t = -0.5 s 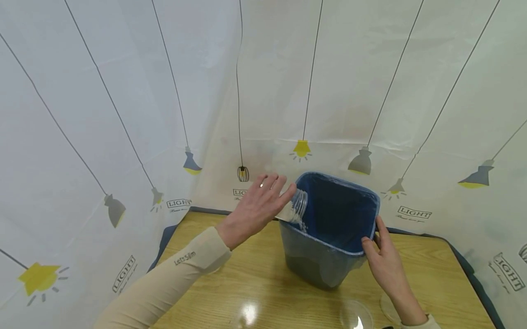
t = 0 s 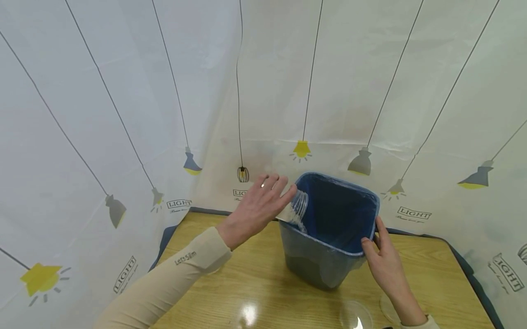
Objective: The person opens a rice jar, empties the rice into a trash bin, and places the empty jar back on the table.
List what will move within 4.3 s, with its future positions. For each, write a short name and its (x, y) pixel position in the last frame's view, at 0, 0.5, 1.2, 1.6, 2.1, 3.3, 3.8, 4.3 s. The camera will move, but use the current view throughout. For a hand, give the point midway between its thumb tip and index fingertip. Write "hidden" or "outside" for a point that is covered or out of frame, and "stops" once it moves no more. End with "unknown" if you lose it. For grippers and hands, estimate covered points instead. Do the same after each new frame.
clear plastic rice jar: (289, 204) (290, 204) (292, 203) (298, 207) (298, 208) (300, 209) (297, 210) (281, 206)
left hand: (283, 194) (284, 193) (285, 194) (290, 197) (292, 199) (292, 200) (286, 200) (277, 205)

